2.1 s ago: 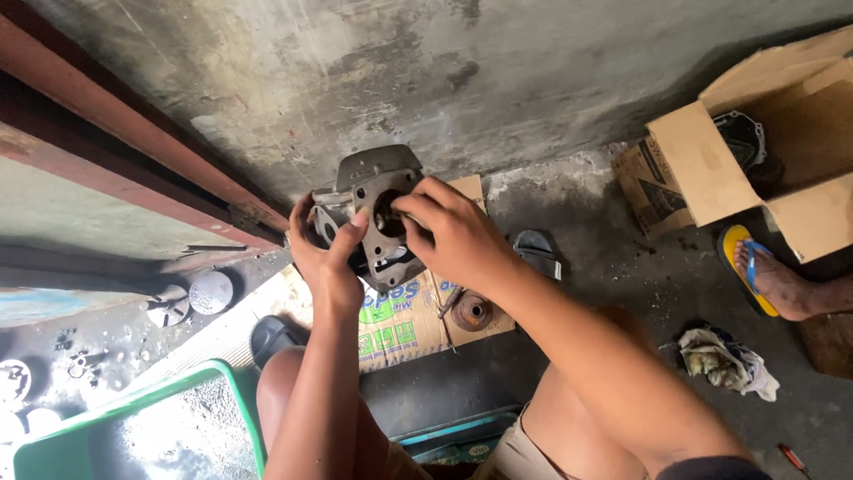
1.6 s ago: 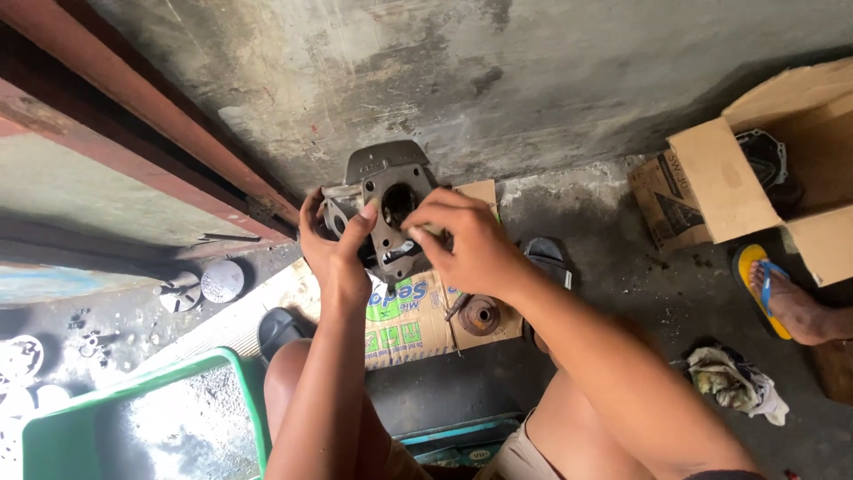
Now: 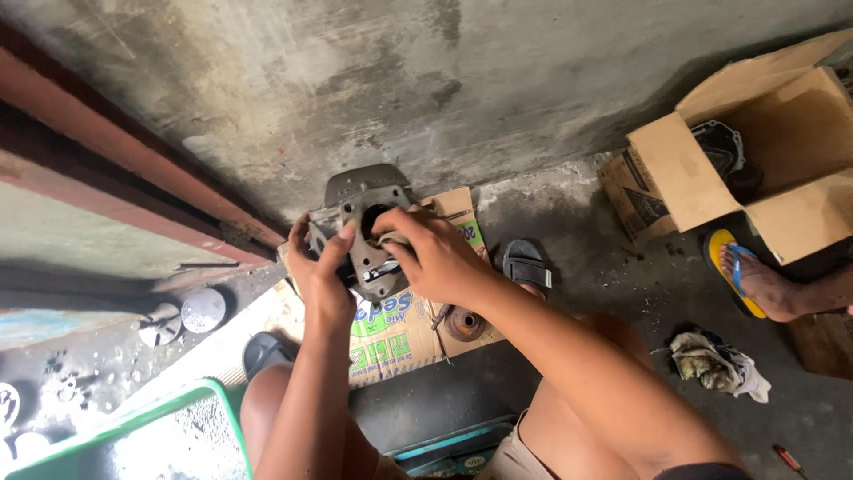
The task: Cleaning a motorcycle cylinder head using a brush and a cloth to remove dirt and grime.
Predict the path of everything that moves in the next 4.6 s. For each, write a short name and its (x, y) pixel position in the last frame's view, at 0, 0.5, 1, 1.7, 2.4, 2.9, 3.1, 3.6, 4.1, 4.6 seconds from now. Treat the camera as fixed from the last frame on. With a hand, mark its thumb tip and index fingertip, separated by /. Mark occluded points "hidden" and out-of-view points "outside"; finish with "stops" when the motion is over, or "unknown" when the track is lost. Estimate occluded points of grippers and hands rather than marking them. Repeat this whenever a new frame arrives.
small dirty brownish cloth: (392, 240) (372, 232) (379, 233) (375, 233) (380, 216) (374, 237) (380, 232) (368, 226) (381, 208) (396, 189)
left hand: (350, 226)/(309, 212) (335, 223)/(301, 216) (349, 225)/(303, 222) (353, 218)/(311, 214) (347, 221)/(310, 213) (354, 220)/(312, 214) (355, 225)/(313, 214) (349, 209)/(333, 203) (366, 220)/(324, 224) (350, 213)/(320, 219)
right hand: (390, 243)/(374, 230) (380, 235)/(368, 232) (386, 235)/(378, 237) (382, 235)/(372, 229) (398, 207)/(385, 207) (382, 234)/(369, 238) (385, 228)/(372, 234) (381, 236)/(375, 238) (389, 235)/(386, 244) (411, 191)/(397, 187)

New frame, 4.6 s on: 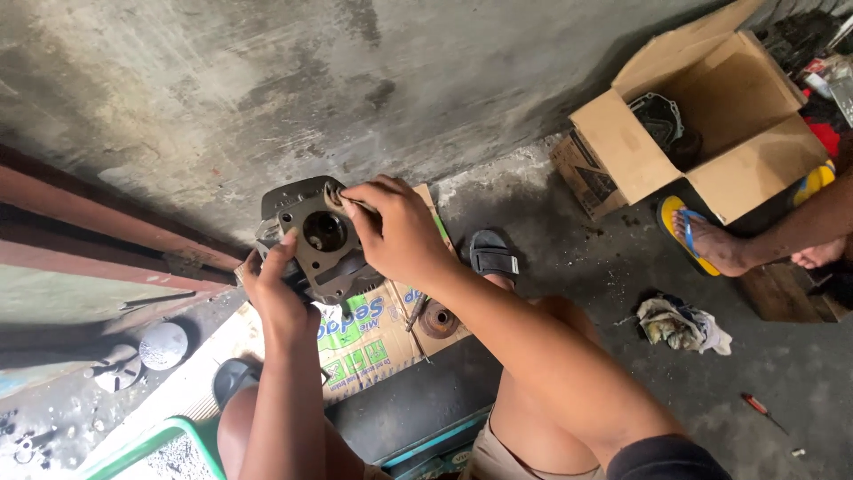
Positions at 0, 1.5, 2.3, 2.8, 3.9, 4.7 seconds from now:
grey metal motorcycle cylinder head: (316, 239) (305, 238) (291, 239) stops
small dirty brownish cloth: (336, 199) (319, 219) (304, 237) (302, 230) (315, 245) (313, 245)
left hand: (293, 228)/(266, 237) (296, 224)/(275, 235) (274, 228)/(260, 241) (279, 227)/(263, 240) stops
right hand: (351, 200)/(338, 196) (334, 230)/(328, 226) (310, 258)/(301, 247) (327, 248)/(296, 242) (330, 251)/(314, 245) (325, 253)/(305, 242)

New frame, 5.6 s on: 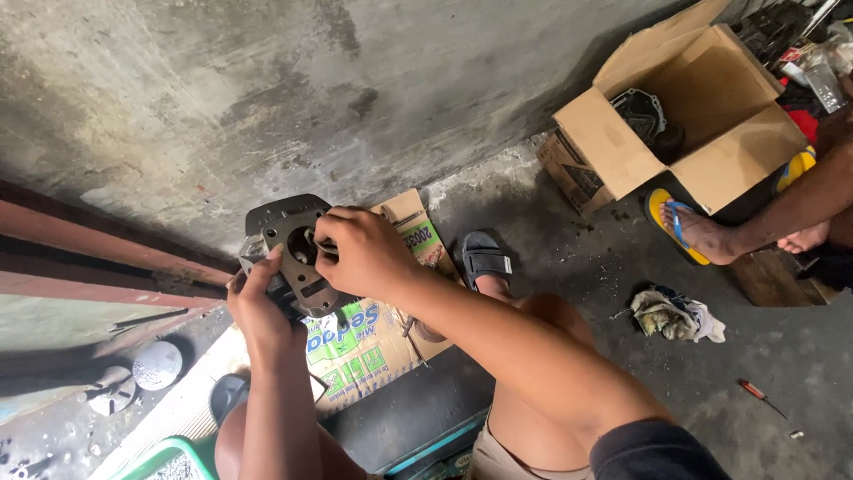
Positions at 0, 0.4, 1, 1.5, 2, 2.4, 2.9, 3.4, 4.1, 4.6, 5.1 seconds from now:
grey metal motorcycle cylinder head: (292, 252) (289, 253) (296, 256) (307, 258) (303, 259) (313, 264) (323, 265) (320, 261) (315, 262) (305, 259) (295, 257)
small dirty brownish cloth: (321, 245) (312, 251) (323, 263) (322, 214) (324, 225) (293, 234) (332, 210) (351, 200) (362, 203) (344, 201) (327, 223)
left hand: (279, 240)/(262, 252) (279, 242)/(259, 252) (285, 245)/(258, 258) (286, 243)/(262, 255) (288, 241)/(261, 253) (304, 249)/(266, 255) (315, 257)/(263, 252) (304, 257)/(257, 248) (291, 265)/(259, 243) (272, 267)/(268, 236) (264, 273)/(241, 250)
right hand: (325, 252)/(320, 245) (309, 258)/(300, 247) (324, 257)/(317, 250) (322, 215)/(313, 206) (319, 227)/(318, 217) (300, 238)/(291, 230) (331, 212)/(327, 204) (350, 204)/(347, 196) (360, 196)/(355, 185) (358, 177)/(343, 182) (349, 214)/(340, 211)

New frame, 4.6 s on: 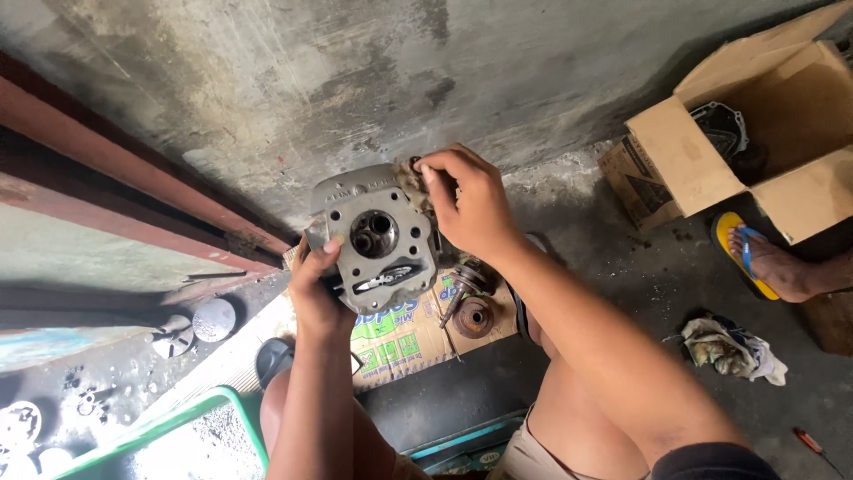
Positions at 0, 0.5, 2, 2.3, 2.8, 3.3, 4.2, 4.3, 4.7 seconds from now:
grey metal motorcycle cylinder head: (371, 236) (361, 234) (350, 237) (351, 237) (360, 239) (346, 240) (354, 241) stops
small dirty brownish cloth: (414, 185) (395, 205) (376, 253) (384, 255) (380, 236) (379, 225) (398, 223) (407, 236) (397, 241)
left hand: (342, 239)/(339, 211) (334, 244)/(313, 221) (385, 255)/(295, 213) (387, 247)/(297, 216) (402, 254)/(314, 215) (382, 260)/(287, 220) (393, 258)/(300, 218) (396, 260)/(305, 221) (388, 246)/(301, 226)
right hand: (431, 164)/(416, 167) (416, 199)/(409, 195) (377, 244)/(372, 245) (383, 245)/(389, 251) (384, 234)/(378, 223) (391, 230)/(384, 229) (411, 231)/(406, 235) (404, 236)/(401, 239) (396, 237)/(395, 243)

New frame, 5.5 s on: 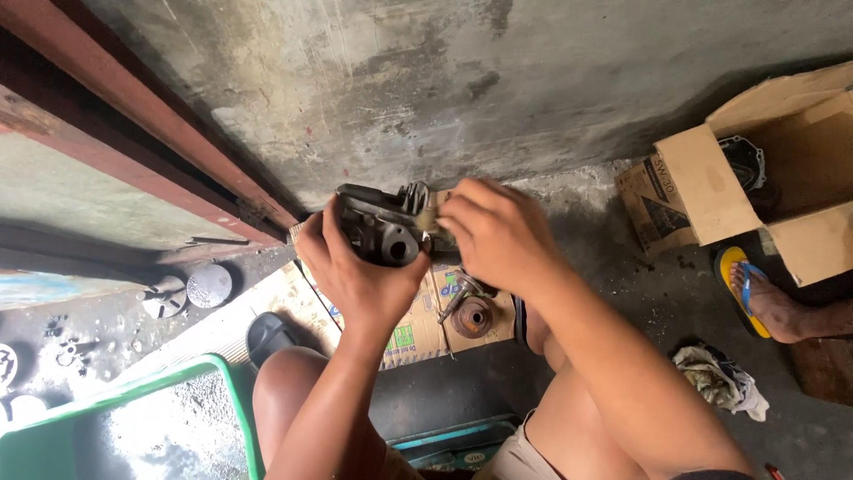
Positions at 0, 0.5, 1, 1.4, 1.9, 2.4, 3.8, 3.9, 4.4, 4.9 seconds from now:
small dirty brownish cloth: (429, 216) (399, 224) (444, 213) (419, 221) (423, 227) (441, 233) (437, 226) (438, 225) (406, 223) (442, 208)
left hand: (407, 249)/(336, 199) (411, 240)/(342, 200) (420, 249)/(338, 198) (420, 242)/(341, 201) (415, 242)/(341, 200) (421, 233)/(356, 202) (420, 257)/(344, 199) (428, 260)/(350, 200) (430, 245)/(371, 201) (409, 253)/(335, 197)
right hand: (445, 218)/(443, 222) (413, 232)/(407, 225) (456, 214)/(443, 208) (441, 230)/(422, 231) (429, 231)/(418, 231) (433, 226)/(427, 222) (444, 229)/(442, 237) (447, 234)/(445, 239) (416, 226)/(413, 230) (448, 218)/(443, 219)

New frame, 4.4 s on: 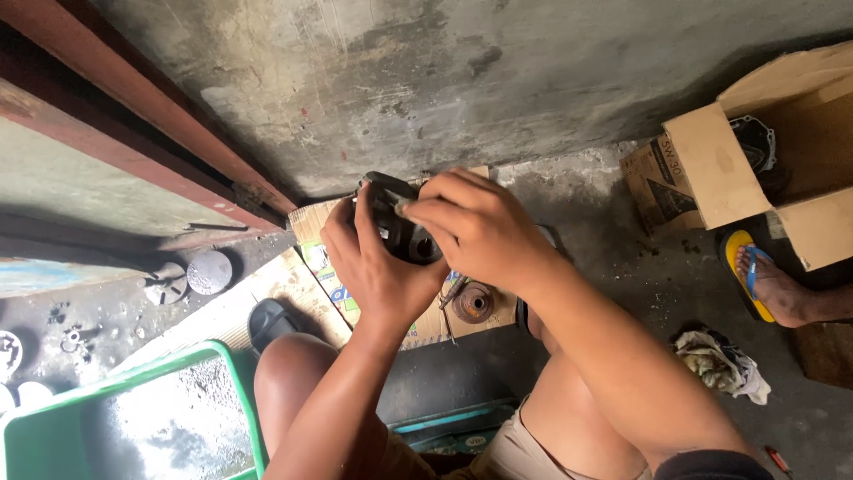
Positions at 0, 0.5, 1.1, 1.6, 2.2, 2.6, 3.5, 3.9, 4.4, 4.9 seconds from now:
grey metal motorcycle cylinder head: (396, 220) (383, 213) (371, 221) (384, 227) (379, 228) (394, 234) (400, 228) (409, 249) (426, 244) (389, 203)
small dirty brownish cloth: (404, 208) (441, 193) (434, 202) (414, 205) (409, 196) (410, 185) (478, 238) (509, 262) hidden hidden
left hand: (429, 231)/(367, 185) (408, 239)/(329, 182) (401, 226)/(305, 185) (416, 234)/(327, 192) (405, 228)/(320, 189) (405, 235)/(329, 189) (384, 224)/(335, 187) (380, 244)/(367, 185) (386, 197)/(403, 186) (319, 191)/(419, 204)
right hand: (414, 211)/(411, 216) (447, 203)/(442, 204) (448, 208)/(437, 212) (428, 205)/(411, 214) (430, 200)/(419, 209) (419, 188)/(416, 194) (453, 146)/(435, 164) (416, 200)/(451, 213) (444, 182)/(489, 227) (374, 272)/(419, 251)

